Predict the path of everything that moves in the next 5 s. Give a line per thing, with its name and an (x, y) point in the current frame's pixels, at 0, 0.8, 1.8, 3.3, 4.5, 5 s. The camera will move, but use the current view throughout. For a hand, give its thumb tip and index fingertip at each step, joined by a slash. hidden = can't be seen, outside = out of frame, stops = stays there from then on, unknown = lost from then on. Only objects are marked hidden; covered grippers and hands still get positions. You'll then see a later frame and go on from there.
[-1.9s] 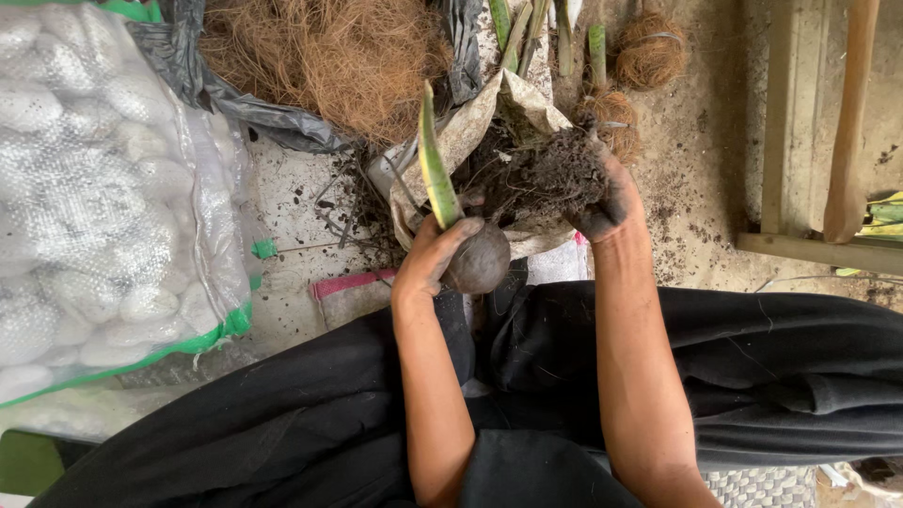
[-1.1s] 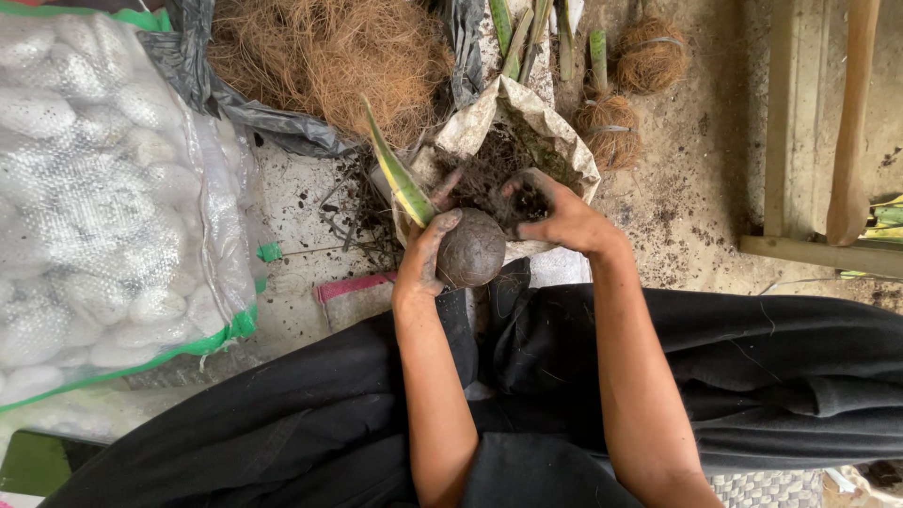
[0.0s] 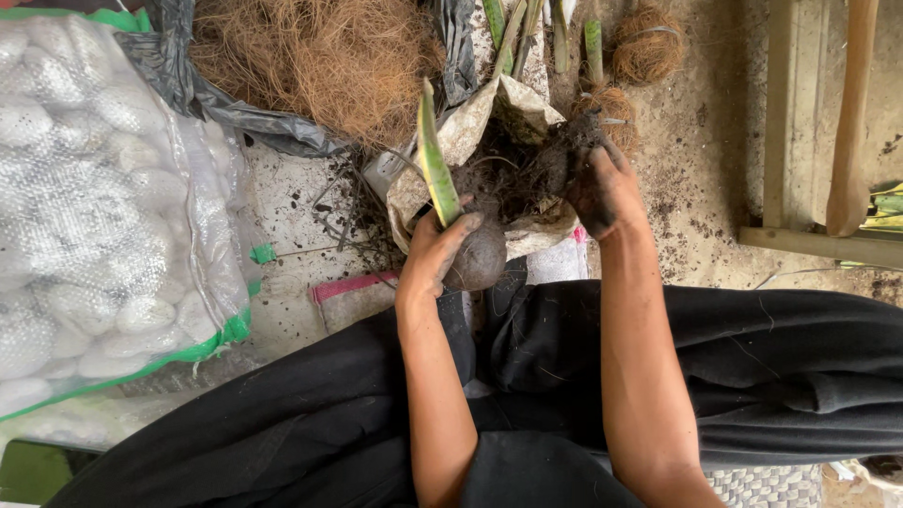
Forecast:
soil ball with snake plant leaf: (473, 251) (497, 235) (497, 237) (487, 223) (496, 230) (507, 228)
clump of dark fibrous soil: (562, 162) (533, 191) hidden hidden hidden hidden
left hand: (494, 193)/(484, 176) (434, 190)/(443, 186) (494, 231)/(478, 179) (444, 200)/(444, 186) (500, 218)/(465, 172) (529, 239)/(502, 172)
right hand: (583, 133)/(593, 116) (547, 223)/(563, 178) (519, 205)/(514, 180) (471, 250)/(484, 173) (516, 195)/(521, 170) (530, 185)/(513, 178)

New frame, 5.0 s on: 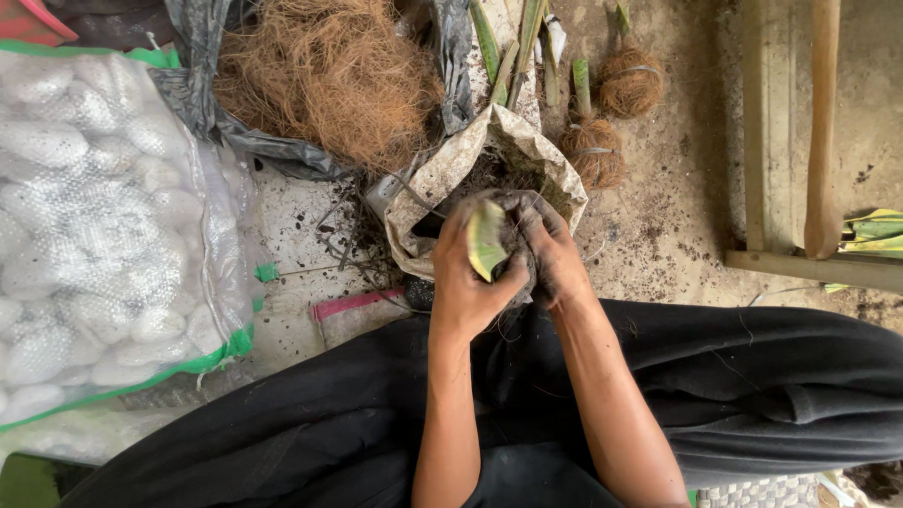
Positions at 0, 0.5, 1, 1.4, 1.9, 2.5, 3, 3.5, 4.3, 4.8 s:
soil ball with snake plant leaf: (501, 248) (497, 249) (495, 249) (490, 242) (492, 247) (488, 247) (497, 244) (495, 245) (493, 243) (481, 237)
left hand: (521, 258)/(496, 196) (504, 253)/(452, 183) (420, 226)/(430, 200) (483, 213)/(473, 205) (462, 219)/(462, 201) (456, 217)/(453, 200) (478, 220)/(460, 194) (471, 236)/(445, 210) (469, 226)/(466, 213) (454, 227)/(449, 209)
right hand: (522, 208)/(507, 202) (512, 218)/(520, 194) (516, 219)/(521, 178) (506, 230)/(503, 199) (490, 248)/(480, 202) (484, 256)/(475, 202) (538, 213)/(500, 178) (522, 220)/(506, 200) (512, 213)/(503, 191) (518, 211)/(491, 188)

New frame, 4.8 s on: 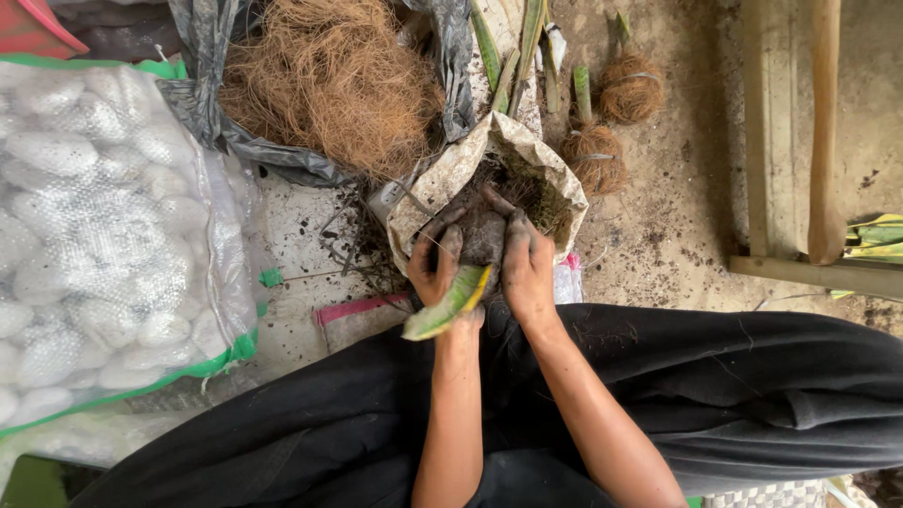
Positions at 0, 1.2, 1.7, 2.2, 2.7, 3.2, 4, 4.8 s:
soil ball with snake plant leaf: (483, 243) (496, 241) (486, 241) (504, 244) (475, 249) (492, 239) (512, 255) (491, 229)
left hand: (455, 232)/(451, 215) (481, 237)/(462, 213) (465, 237)/(443, 209) (481, 241)/(486, 210) (436, 235)/(437, 219) (474, 237)/(472, 218) (447, 223)/(408, 198) (464, 224)/(455, 198)
right hand: (519, 217)/(493, 193) (506, 252)/(521, 173) (532, 227)/(508, 181) (511, 252)/(525, 187) (473, 254)/(487, 188) (531, 202)/(510, 171) (557, 233)/(509, 215) (476, 254)/(512, 185)

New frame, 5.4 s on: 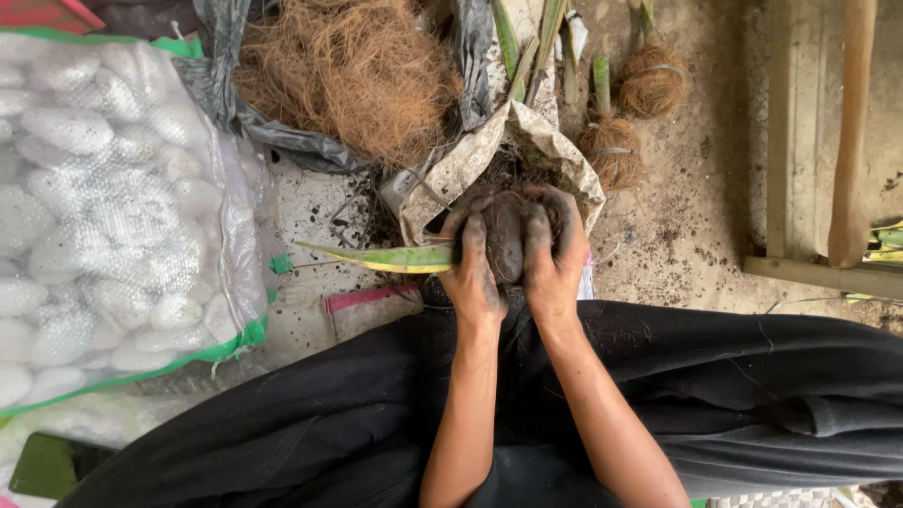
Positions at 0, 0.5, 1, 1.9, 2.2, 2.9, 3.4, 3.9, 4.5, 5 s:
soil ball with snake plant leaf: (508, 237) (510, 256) (507, 244) (520, 265) (516, 257) (514, 266) (513, 250) (512, 257) (519, 271) (533, 238)
left hand: (478, 223)/(480, 200) (489, 227)/(498, 220) (482, 216)/(449, 182) (518, 251)/(506, 223) (497, 234)/(424, 180) (486, 237)/(469, 189) (498, 238)/(492, 208) (494, 236)/(498, 209) (513, 258)/(483, 197) (540, 243)/(511, 188)
right hand: (534, 219)/(532, 191) (533, 223)/(518, 197) (535, 238)/(522, 197) (550, 247)/(510, 193) (529, 257)/(517, 214) (533, 241)/(520, 218) (541, 255)/(533, 193) (527, 233)/(522, 213) (571, 229)/(518, 212) (585, 219)/(560, 194)

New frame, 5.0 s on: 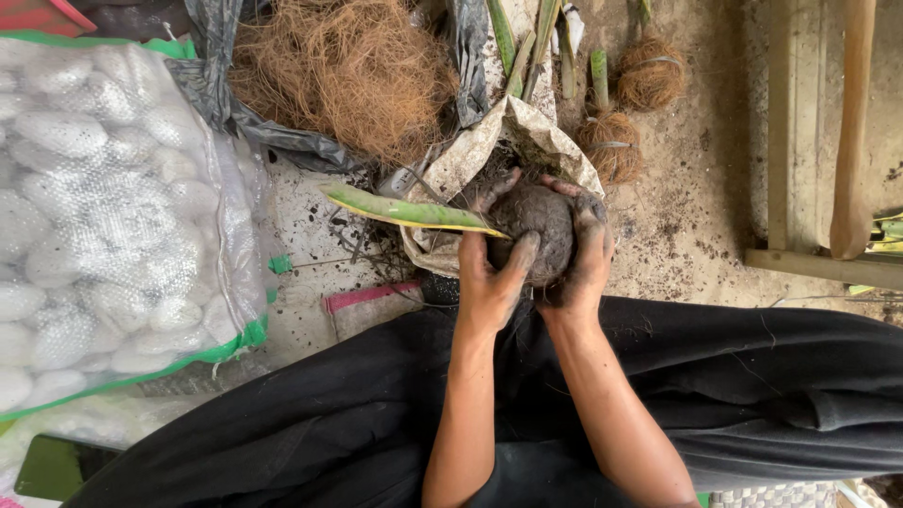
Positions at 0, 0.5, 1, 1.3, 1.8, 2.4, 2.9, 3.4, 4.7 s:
soil ball with snake plant leaf: (532, 234) (544, 236) (509, 247) (514, 253) (539, 257) (519, 248) (508, 255) (555, 234) (513, 282)
left hand: (539, 239)/(509, 184) (535, 257)/(523, 187) (443, 223)/(490, 199) (474, 233)/(493, 210) (514, 244)/(531, 230) (480, 224)/(439, 189) (491, 251)/(478, 207) (362, 288)/(322, 197) (481, 246)/(517, 229)
right hand: (584, 214)/(559, 190) (613, 226)/(572, 193) (587, 264)/(542, 194) (541, 225)/(514, 184) (612, 195)/(524, 190) (539, 240)/(530, 203) (609, 228)/(542, 182) (591, 216)/(566, 184) (755, 228)/(683, 126)

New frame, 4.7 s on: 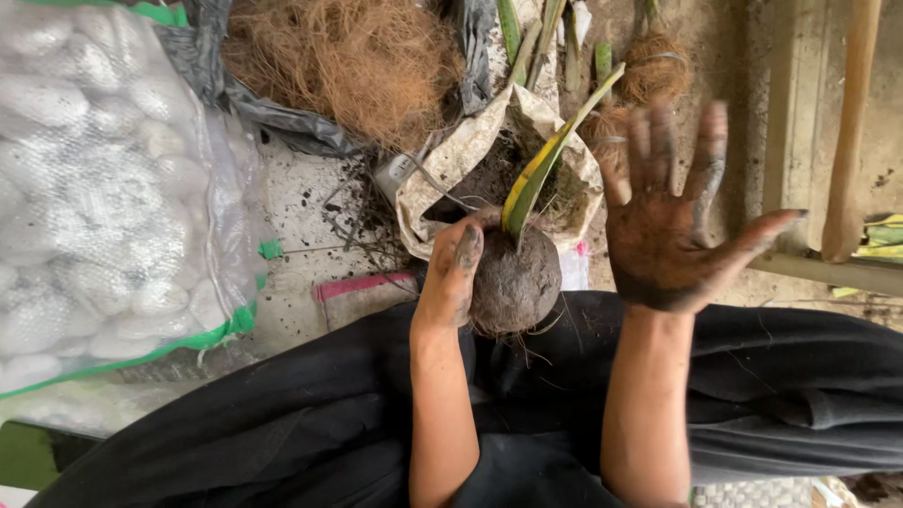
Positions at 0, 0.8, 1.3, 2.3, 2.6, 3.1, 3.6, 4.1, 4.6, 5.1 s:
soil ball with snake plant leaf: (512, 277) (572, 220) (538, 253) (519, 241) (503, 239) (503, 237) (494, 264) (513, 259) (510, 263) (528, 266)
left hand: (481, 239)/(517, 223) (302, 295)/(308, 206) (469, 256)/(469, 136) (504, 224)/(493, 193) (483, 232)/(479, 199) (452, 205)/(483, 188) (444, 236)/(485, 214) (458, 210)/(497, 195) (484, 232)/(495, 207) (506, 240)/(517, 213)
right hand: (755, 230)/(689, 124) (632, 196)/(586, 174) (611, 209)/(555, 205) (527, 208)/(574, 153) (673, 229)/(615, 150) (655, 275)/(569, 224) (733, 224)/(619, 149) (544, 276)/(522, 235) (594, 279)/(535, 172) (680, 241)/(574, 149)

